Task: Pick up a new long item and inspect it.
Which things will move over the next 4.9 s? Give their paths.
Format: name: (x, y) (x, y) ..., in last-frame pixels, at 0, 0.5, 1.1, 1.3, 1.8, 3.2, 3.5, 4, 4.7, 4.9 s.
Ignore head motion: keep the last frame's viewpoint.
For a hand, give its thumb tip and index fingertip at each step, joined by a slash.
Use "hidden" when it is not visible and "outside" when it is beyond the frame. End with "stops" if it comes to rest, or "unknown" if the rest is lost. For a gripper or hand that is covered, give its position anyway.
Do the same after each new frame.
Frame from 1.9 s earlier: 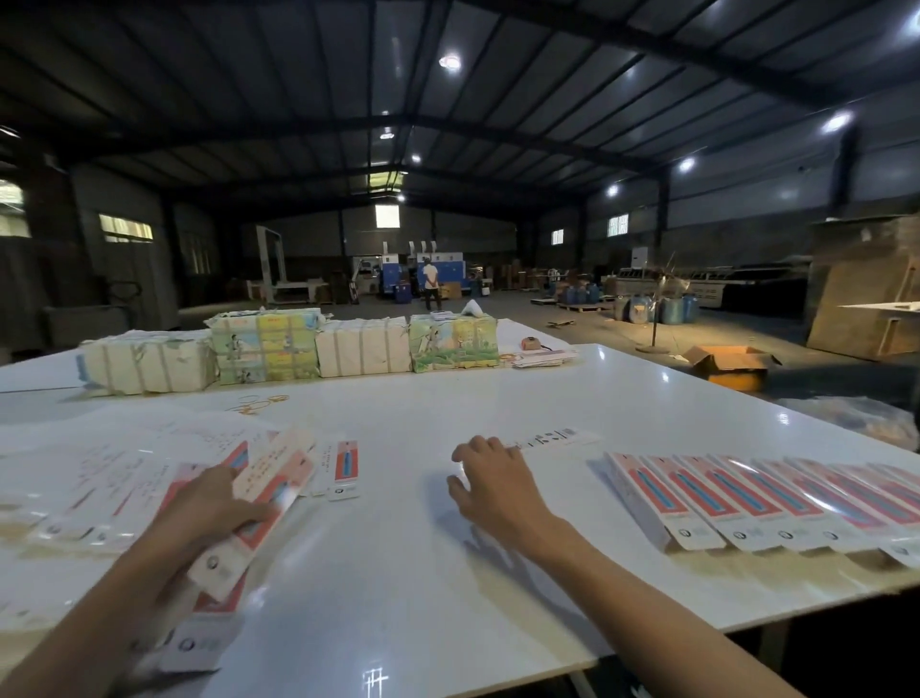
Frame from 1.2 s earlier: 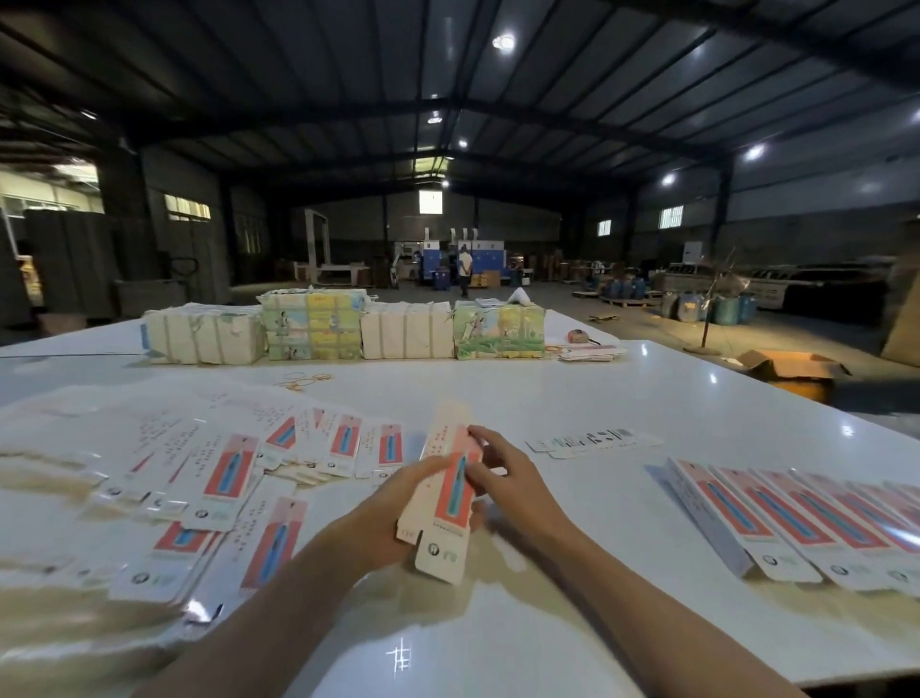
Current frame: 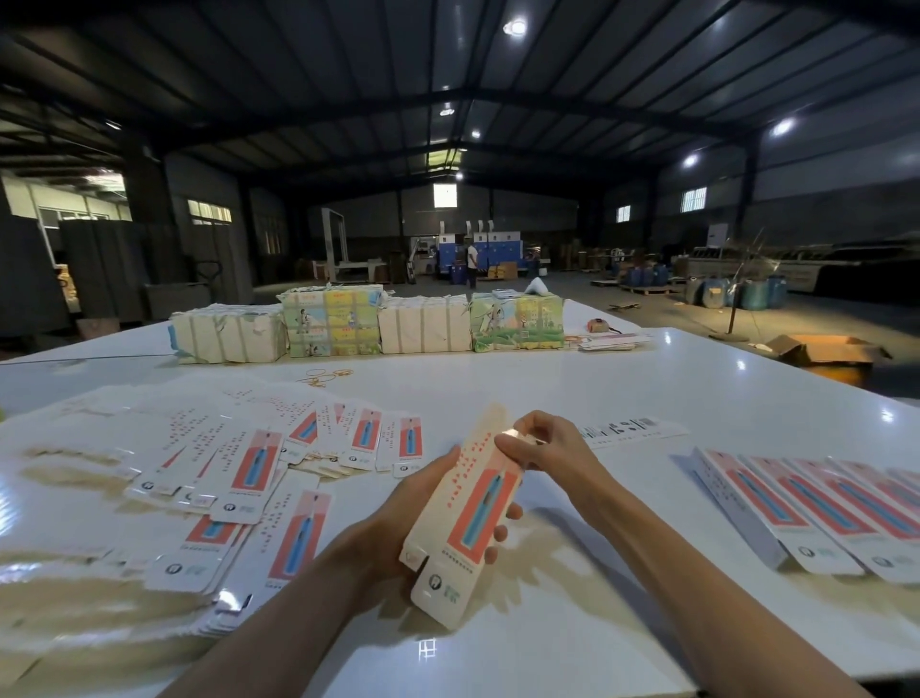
long white carton with red and blue print: (471, 512) (476, 504) (443, 472) (460, 475) (465, 522) (438, 529) (445, 531) (445, 528) (439, 532) (436, 533)
left hand: (468, 448)/(500, 480) (467, 442)/(497, 479) (448, 432)/(475, 454) (452, 430)/(487, 449) (508, 480)/(457, 407) (501, 501)/(475, 425) (503, 512)/(474, 426) (501, 507)/(472, 420) (493, 501)/(465, 426) (490, 498)/(463, 429)
right hand: (499, 435)/(516, 448) (511, 413)/(502, 443) (481, 428)/(506, 393) (483, 430)/(497, 393) (473, 456)/(477, 415) (501, 427)/(486, 426) (506, 424)/(493, 431) (506, 435)/(483, 432) (479, 442)/(472, 430) (481, 441)/(468, 436)

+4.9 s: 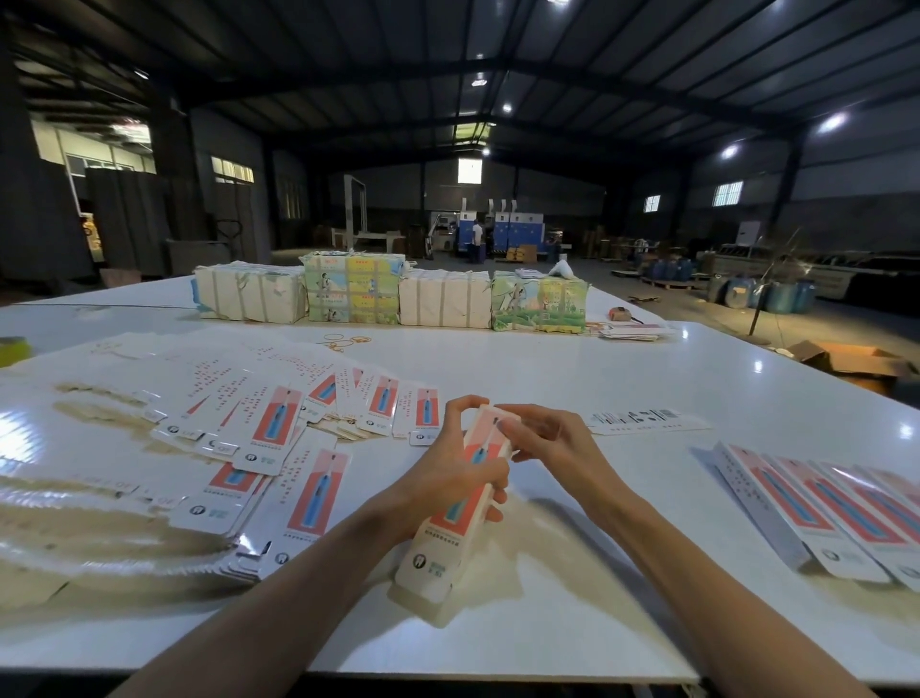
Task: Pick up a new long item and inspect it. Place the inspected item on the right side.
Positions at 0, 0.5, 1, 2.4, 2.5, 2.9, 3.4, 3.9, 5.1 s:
long white carton with red and blue print: (460, 499) (484, 474) (623, 468) (817, 508) stops
long white carton with red and blue print: (270, 425) (270, 425) hidden (488, 463) (488, 468) (493, 478) (496, 487) (481, 458) (469, 494)
left hand: (509, 472)/(486, 401) (463, 391)/(492, 412) (306, 423)/(293, 413) (517, 451)/(505, 424) (517, 455)/(506, 427) (482, 407)/(521, 444) (491, 414)/(533, 457) (484, 403)/(517, 431) (527, 465)/(498, 404)
right hand: (505, 415)/(492, 408) (455, 450)/(478, 421) (613, 476)/(621, 444) (538, 411)/(518, 381) (532, 410)/(513, 390) (511, 409)/(527, 416) (521, 405)/(520, 433) (524, 392)/(527, 370) (495, 430)/(496, 426)

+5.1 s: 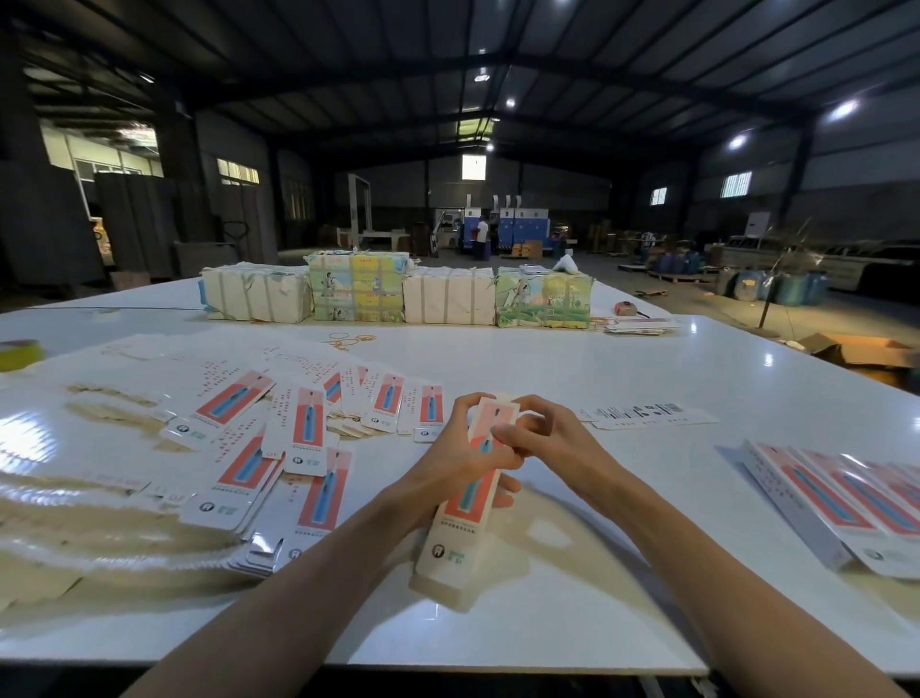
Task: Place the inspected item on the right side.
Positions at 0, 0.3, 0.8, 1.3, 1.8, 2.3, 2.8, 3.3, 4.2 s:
long white carton with red and blue print: (471, 489) (467, 487) (469, 493) (474, 499) (472, 503) (465, 485) (484, 479) (535, 465) (774, 492)
long white carton with red and blue print: (302, 427) (302, 427) (302, 427) (302, 427) (302, 427) (302, 427) (302, 427) (302, 427) (358, 423)
left hand: (530, 460)/(500, 399) (526, 462)/(499, 403) (522, 481)/(502, 404) (526, 488)/(507, 399) (528, 491)/(514, 400) (515, 457)/(483, 390) (500, 408)/(464, 388) (429, 399)/(413, 399) (381, 442)/(322, 375)
right hand: (497, 426)/(498, 421) (520, 391)/(512, 403) (525, 404)/(505, 409) (517, 406)/(509, 412) (526, 417)/(513, 419) (508, 405)/(502, 394) (499, 411)/(503, 399) (509, 464)/(533, 442) (670, 450)/(678, 424)

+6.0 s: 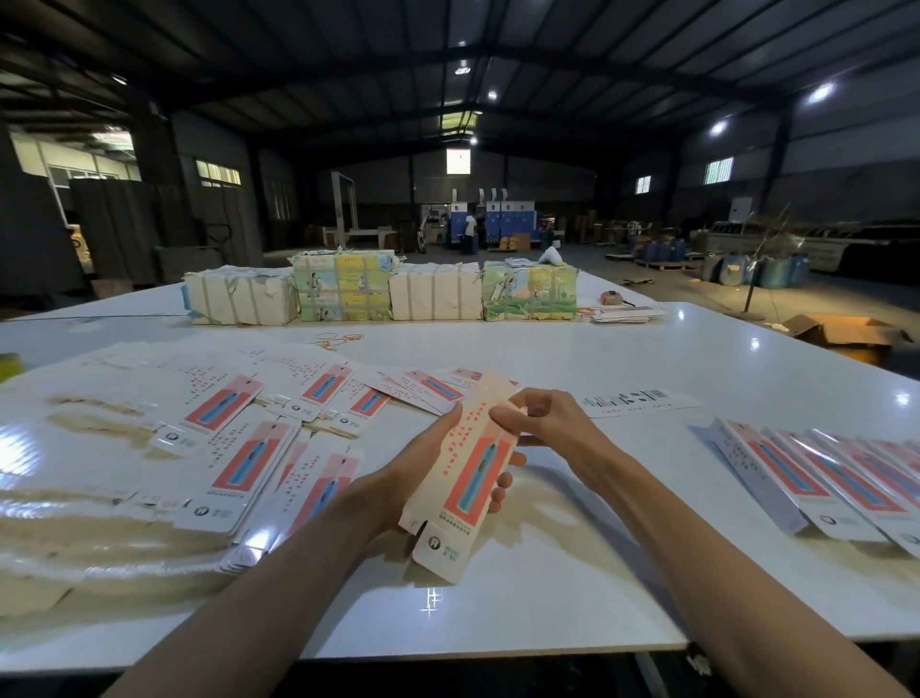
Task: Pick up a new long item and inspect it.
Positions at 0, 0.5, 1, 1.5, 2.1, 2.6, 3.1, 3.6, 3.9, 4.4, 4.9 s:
long white carton with red and blue print: (467, 476) (469, 463) (478, 451) (457, 476) (454, 481) (447, 487) (453, 497) (454, 501) (449, 493) (448, 485) (471, 464)
right hand: (493, 407)/(502, 424) (507, 380)/(495, 405) (500, 387)/(503, 367) (476, 403)/(480, 377) (513, 374)/(502, 380) (506, 393)/(487, 394) (497, 408)/(498, 409) (502, 413)/(501, 414) (501, 407)/(488, 405) (483, 403)/(475, 396) (482, 395)/(490, 374)

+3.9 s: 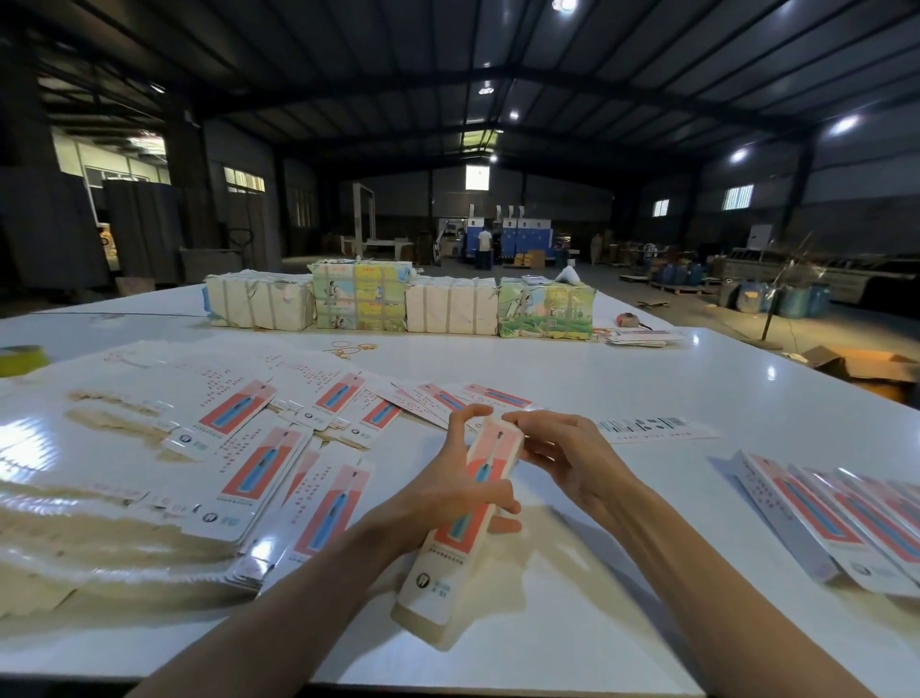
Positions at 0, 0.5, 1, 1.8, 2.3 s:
long white carton with red and blue print: (463, 515) (461, 507) (484, 486) (749, 509) (760, 519)
long white carton with red and blue print: (322, 521) (322, 521) (322, 521) (308, 543) (319, 535)
left hand: (522, 507)/(494, 406) (516, 489)/(487, 403) (483, 416)/(460, 397) (362, 469)/(348, 453) (366, 472)/(337, 429)
right hand: (517, 428)/(504, 425) (499, 423)/(491, 416) (498, 414)/(508, 393) (716, 523)/(733, 510) (668, 483)/(682, 461)

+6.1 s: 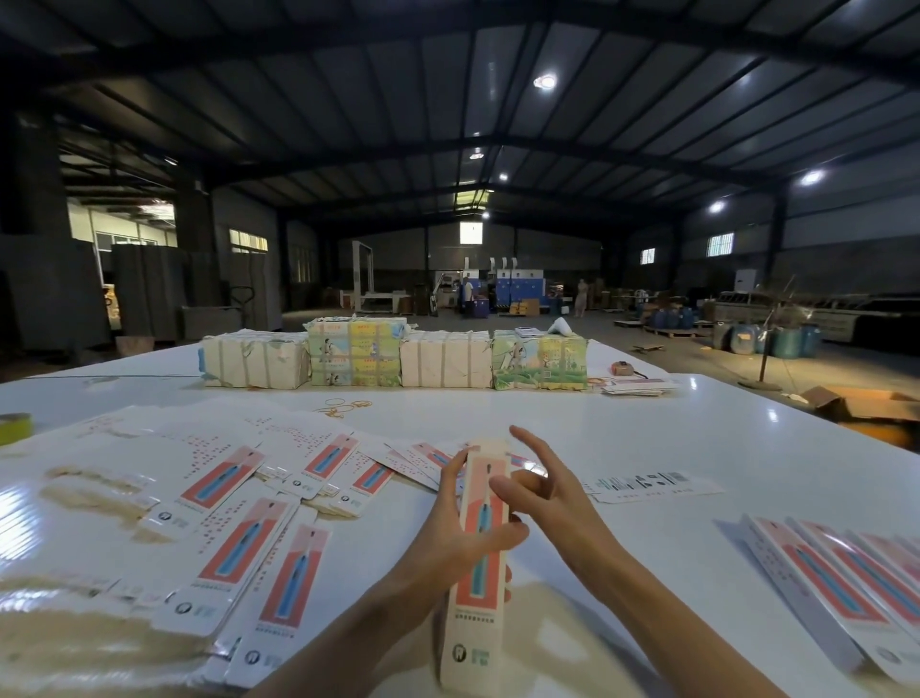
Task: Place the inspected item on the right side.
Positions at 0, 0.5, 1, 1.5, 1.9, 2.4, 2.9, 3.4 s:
long white carton with red and blue print: (479, 564) (470, 569) (474, 587) (470, 591) (471, 593) (465, 580) (479, 564) (493, 526)
right hand: (497, 469)/(512, 429) (489, 480)/(490, 464) (523, 475)/(499, 459) (514, 479)/(504, 482) (515, 484)/(503, 485) (495, 498)/(490, 484) (489, 494)/(490, 473) (481, 550)/(501, 532)

